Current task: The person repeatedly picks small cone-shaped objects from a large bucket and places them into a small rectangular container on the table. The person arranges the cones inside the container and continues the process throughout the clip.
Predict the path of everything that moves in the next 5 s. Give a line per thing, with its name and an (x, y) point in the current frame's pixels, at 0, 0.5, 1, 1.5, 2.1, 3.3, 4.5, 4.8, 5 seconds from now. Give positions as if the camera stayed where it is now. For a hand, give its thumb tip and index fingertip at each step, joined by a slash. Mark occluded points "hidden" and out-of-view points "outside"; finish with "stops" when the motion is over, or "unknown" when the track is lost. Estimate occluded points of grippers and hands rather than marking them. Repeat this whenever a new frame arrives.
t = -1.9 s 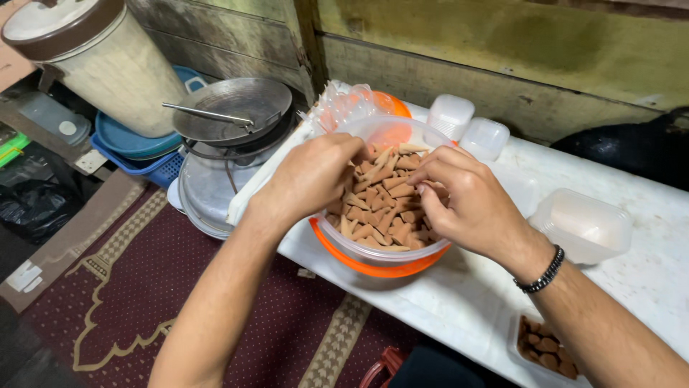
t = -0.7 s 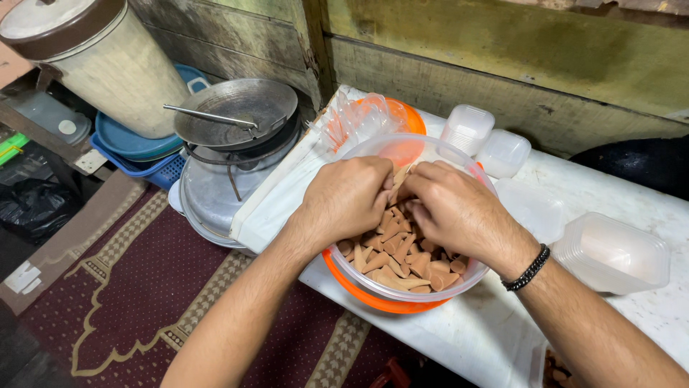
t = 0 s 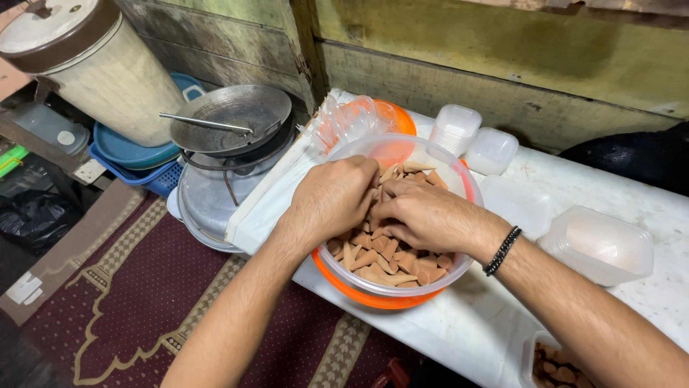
brown incense cone: hidden (464, 237) (641, 368) (618, 377) (594, 380) (590, 382) hidden hidden hidden
left hand: (369, 189)/(366, 184) (393, 202)/(391, 189) (595, 357)/(597, 349) outside outside outside outside/(608, 384) outside/(595, 366) outside/(587, 361)
right hand: (385, 230)/(377, 226) (465, 252)/(457, 247) (650, 380)/(637, 360) outside/(618, 381) (594, 382)/(601, 384) (596, 385)/(591, 379) outside outside/(602, 382) outside/(621, 370)

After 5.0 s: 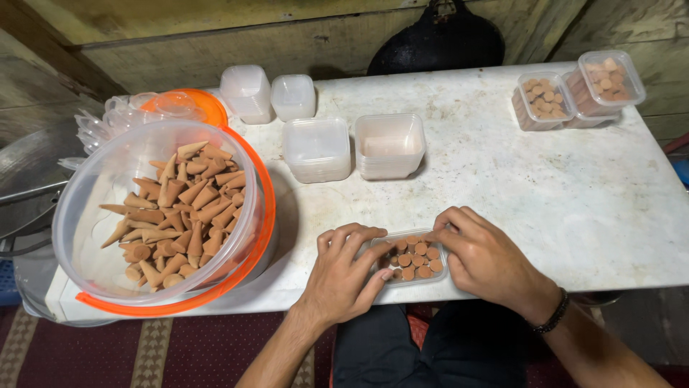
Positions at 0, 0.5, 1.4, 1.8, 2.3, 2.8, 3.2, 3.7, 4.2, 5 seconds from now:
brown incense cone: hidden hidden hidden hidden hidden hidden hidden (170, 186) (433, 235) (418, 247)
left hand: (390, 269)/(390, 245) (368, 282)/(370, 261) (103, 233)/(108, 214) (130, 193)/(131, 183) (162, 220)/(164, 209) (163, 220)/(159, 211) (164, 221)/(159, 210) (130, 209)/(127, 196) (394, 255)/(398, 247) (416, 281)/(407, 267)
right hand: (460, 247)/(427, 234) (446, 252)/(424, 248) (216, 189)/(182, 206) (195, 170)/(162, 182) (219, 188)/(200, 191) (213, 205)/(201, 207) (207, 209)/(195, 210) (171, 197)/(143, 182) (439, 241)/(440, 227) (420, 251)/(416, 249)

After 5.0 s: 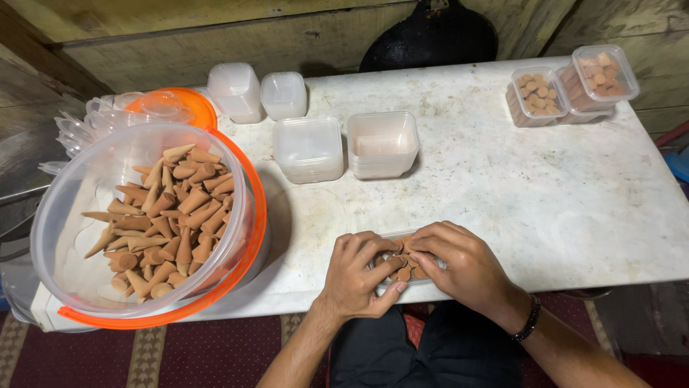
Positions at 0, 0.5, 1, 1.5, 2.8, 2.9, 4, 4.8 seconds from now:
brown incense cone: (410, 247) (405, 252) (404, 251) (403, 252) (403, 258) (403, 259) (403, 260) hidden
left hand: (408, 282)/(399, 268) (408, 284)/(403, 262) (408, 283)/(403, 263) (408, 284)/(403, 262) (408, 292)/(399, 262) (407, 292)/(400, 262) (407, 291)/(400, 261) (376, 258)/(380, 254)

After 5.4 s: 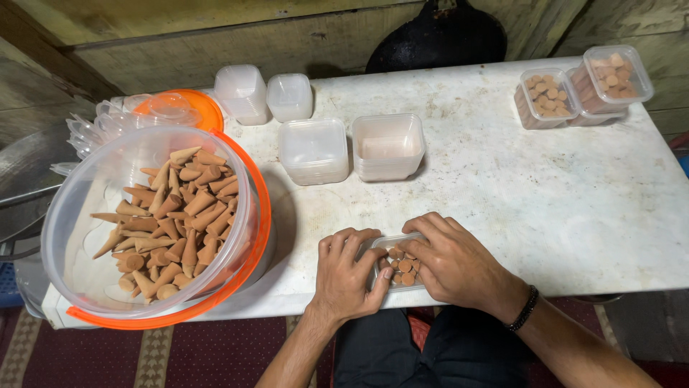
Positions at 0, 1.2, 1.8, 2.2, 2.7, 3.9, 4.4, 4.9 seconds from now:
left hand: (390, 267)/(382, 256) (397, 270)/(388, 253) (399, 272)/(388, 255) (399, 272)/(388, 256) (400, 273)/(391, 255) (252, 372)/(246, 327) (87, 224)/(90, 212) (124, 217)/(136, 207)
right hand: (426, 259)/(401, 246) (423, 261)/(401, 246) (430, 264)/(405, 246) (427, 264)/(402, 246) (428, 265)/(404, 249) (339, 236)/(315, 243) (198, 188)/(148, 186) (179, 175)/(139, 182)

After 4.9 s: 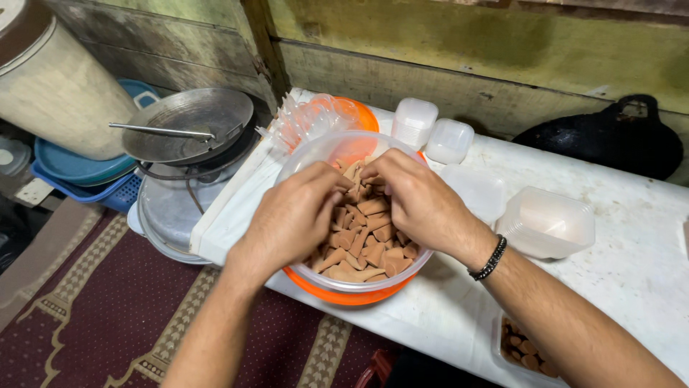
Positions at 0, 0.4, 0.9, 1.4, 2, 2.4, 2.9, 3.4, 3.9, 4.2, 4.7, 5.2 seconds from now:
brown incense cone: hidden hidden hidden hidden hidden (546, 314) (574, 338) (534, 334) (517, 330) (516, 331) (513, 331) (526, 327)
left hand: (337, 196)/(345, 192) (315, 172)/(323, 167) (313, 178)/(320, 174) (314, 179)/(318, 176) (383, 229)/(371, 225) (534, 310)/(541, 305) (555, 338)/(566, 324) (509, 314)/(520, 291) (512, 318)/(525, 295) (513, 318)/(523, 297) (514, 321)/(527, 298) (514, 328)/(528, 303)
right hand: (397, 182)/(364, 175) (398, 186)/(364, 184) (396, 188)/(365, 188) (395, 182)/(363, 179) (482, 258)/(467, 247) (544, 336)/(553, 303) (589, 352)/(588, 330) (548, 344)/(541, 336) (523, 338)/(525, 340) (521, 337)/(525, 343) (518, 338)/(520, 339) (552, 339)/(540, 339)

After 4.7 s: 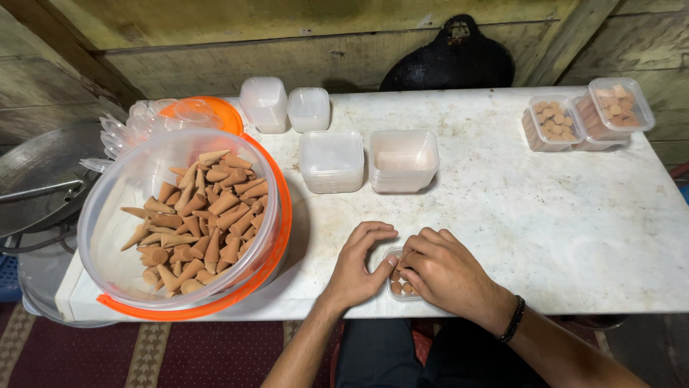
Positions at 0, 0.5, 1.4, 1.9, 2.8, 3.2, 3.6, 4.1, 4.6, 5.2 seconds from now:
left hand: (393, 258)/(398, 234) (396, 264)/(401, 237) (398, 263)/(402, 236) (403, 267)/(403, 238) (398, 262)/(404, 236) (400, 265)/(404, 237) (402, 267)/(404, 237) (399, 265)/(404, 236) (399, 265)/(404, 238) (378, 291)/(378, 262)
right hand: (405, 271)/(409, 271) (430, 260)/(424, 264) (434, 264)/(418, 261) (434, 268)/(424, 269) (436, 277)/(419, 271) (437, 280)/(424, 281) (436, 280)/(423, 281) (438, 278)/(420, 273) (440, 279)/(420, 274) (424, 255)/(402, 259)

